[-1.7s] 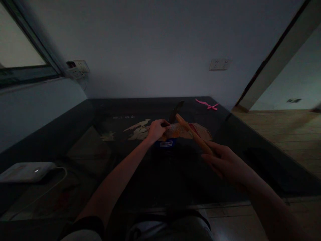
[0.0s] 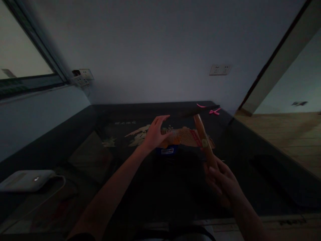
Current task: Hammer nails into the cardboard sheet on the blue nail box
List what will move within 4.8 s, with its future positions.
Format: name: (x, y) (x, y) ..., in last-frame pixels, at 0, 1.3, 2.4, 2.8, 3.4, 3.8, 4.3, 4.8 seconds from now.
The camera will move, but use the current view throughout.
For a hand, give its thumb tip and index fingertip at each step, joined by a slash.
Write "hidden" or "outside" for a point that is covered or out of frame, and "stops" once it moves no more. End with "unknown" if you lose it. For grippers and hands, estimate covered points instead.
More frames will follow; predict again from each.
wooden-handled hammer: (205, 143) (202, 146) (202, 143) (202, 135) (194, 136) (197, 138) (197, 139) (196, 135)
left hand: (170, 132)/(169, 117) (170, 163)/(173, 160) (172, 130)/(172, 129) (172, 132)/(173, 131) stops
right hand: (208, 166)/(202, 152) (205, 169)/(199, 155) (203, 165)/(198, 152) (208, 161)/(202, 148) (206, 160)/(198, 146) stops

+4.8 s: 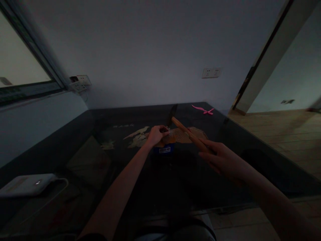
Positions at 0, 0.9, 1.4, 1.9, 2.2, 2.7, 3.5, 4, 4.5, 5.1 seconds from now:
wooden-handled hammer: (189, 133) (188, 136) (188, 136) (187, 135) (189, 134) (187, 137) (207, 142) (205, 143) (204, 144) (202, 144)
left hand: (168, 133)/(168, 132) (169, 133)/(168, 132) (169, 133)/(168, 132) (169, 133)/(168, 132) (169, 133)/(168, 132) (169, 133)/(168, 132) (170, 161)/(173, 159) (168, 162)/(169, 162) (168, 128)/(168, 127) (169, 131)/(169, 130)
right hand: (198, 155)/(192, 144) (199, 156)/(192, 146) (198, 157)/(191, 145) (196, 157)/(191, 144) (197, 156)/(192, 144) (197, 157)/(190, 144) (208, 164)/(205, 151) (208, 166)/(204, 151) (206, 164)/(203, 153) (205, 165)/(201, 154)

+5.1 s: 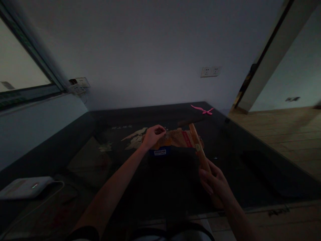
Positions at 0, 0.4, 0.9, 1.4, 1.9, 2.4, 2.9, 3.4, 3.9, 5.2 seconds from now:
wooden-handled hammer: (198, 147) (191, 139) (186, 136) (183, 139) (186, 137) (186, 137) (184, 140) (185, 139) (183, 143) (212, 172)
left hand: (165, 133)/(165, 132) (166, 134)/(165, 132) (166, 134)/(166, 133) (167, 134)/(166, 133) (167, 135)/(166, 133) (166, 134)/(166, 133) (166, 134)/(166, 133) (166, 134)/(166, 133) (166, 135)/(166, 134) (156, 135)/(157, 135)
right hand: (200, 169)/(197, 157) (196, 161)/(194, 148) (195, 159)/(190, 147) (193, 161)/(187, 149) (195, 159)/(189, 148) (196, 161)/(191, 150) (192, 162)/(188, 149) (193, 162)/(188, 148) (192, 163)/(186, 149) (214, 200)/(209, 184)

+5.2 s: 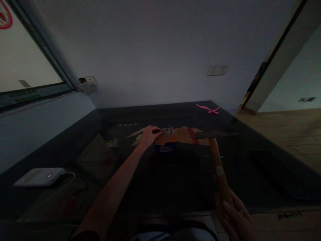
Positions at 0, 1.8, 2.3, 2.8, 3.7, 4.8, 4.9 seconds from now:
wooden-handled hammer: (219, 170) (251, 196) (232, 178) (212, 161) (202, 151) stops
brown cardboard sheet: (179, 135) (180, 136) (201, 126) (207, 124) stops
blue nail box: (166, 147) (165, 147) (189, 137) (195, 134) stops
left hand: (162, 132)/(162, 133) (163, 150)/(160, 141) (188, 140)/(183, 131) (185, 138)/(181, 131) (162, 153)/(164, 150) (163, 154)/(166, 153) (164, 156)/(167, 154)
right hand: (221, 197)/(215, 182) (255, 212)/(238, 198) (237, 185)/(231, 177) (215, 166)/(212, 161) (205, 154)/(202, 149) (193, 156)/(188, 154) (178, 158)/(174, 155)

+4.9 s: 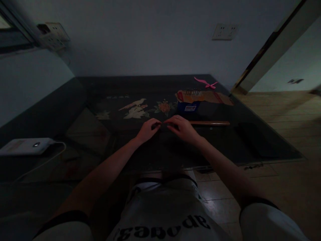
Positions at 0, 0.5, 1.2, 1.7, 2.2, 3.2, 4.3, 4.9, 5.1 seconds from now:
left hand: (159, 126)/(161, 125) (160, 137)/(163, 134) (162, 140)/(164, 139) stops
right hand: (173, 127)/(169, 124) (162, 132)/(152, 124) (163, 135)/(152, 129) stops

